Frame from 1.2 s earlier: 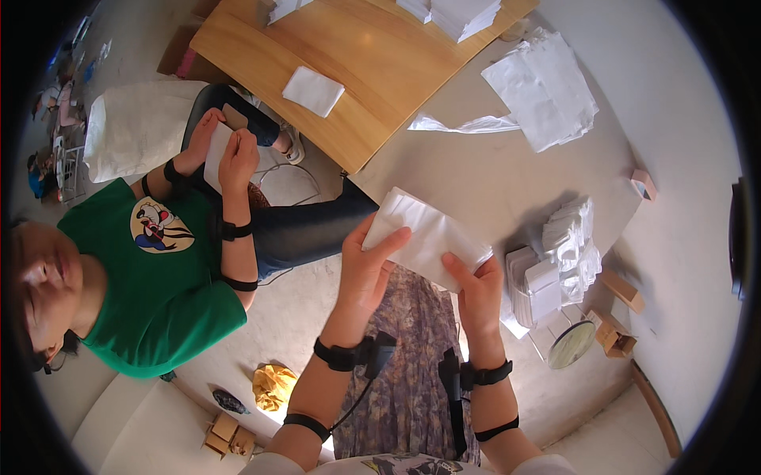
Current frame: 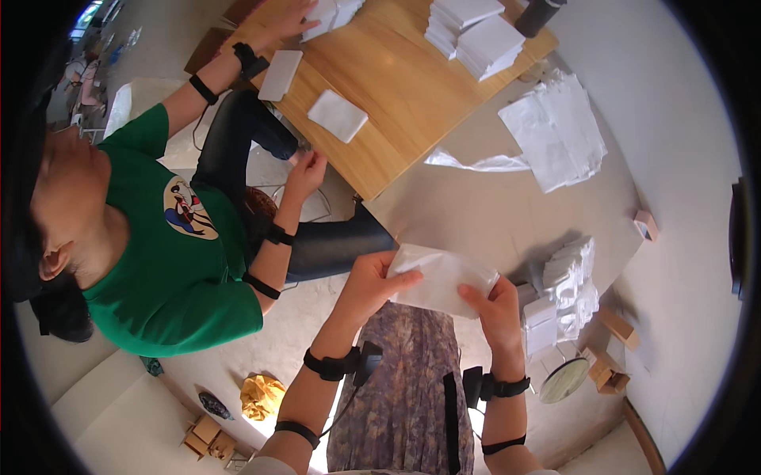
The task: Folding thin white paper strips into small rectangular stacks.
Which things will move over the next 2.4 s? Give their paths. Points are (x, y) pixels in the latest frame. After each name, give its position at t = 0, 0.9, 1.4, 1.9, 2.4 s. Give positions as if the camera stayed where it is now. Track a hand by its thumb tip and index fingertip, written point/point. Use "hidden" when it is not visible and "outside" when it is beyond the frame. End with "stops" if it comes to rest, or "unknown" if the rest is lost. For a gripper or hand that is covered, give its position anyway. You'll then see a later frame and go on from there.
folded white paper stack: (441, 280) (468, 262) (450, 219) (467, 240) (465, 240)
left hand: (419, 275)/(419, 262) (412, 250)/(411, 243) (413, 290)/(413, 285) (407, 294)/(410, 290) (407, 298)/(409, 294)
right hand: (464, 288)/(462, 272) (486, 272)/(489, 265) (465, 230)/(467, 227) (475, 249)/(480, 246) (470, 270)/(489, 265)

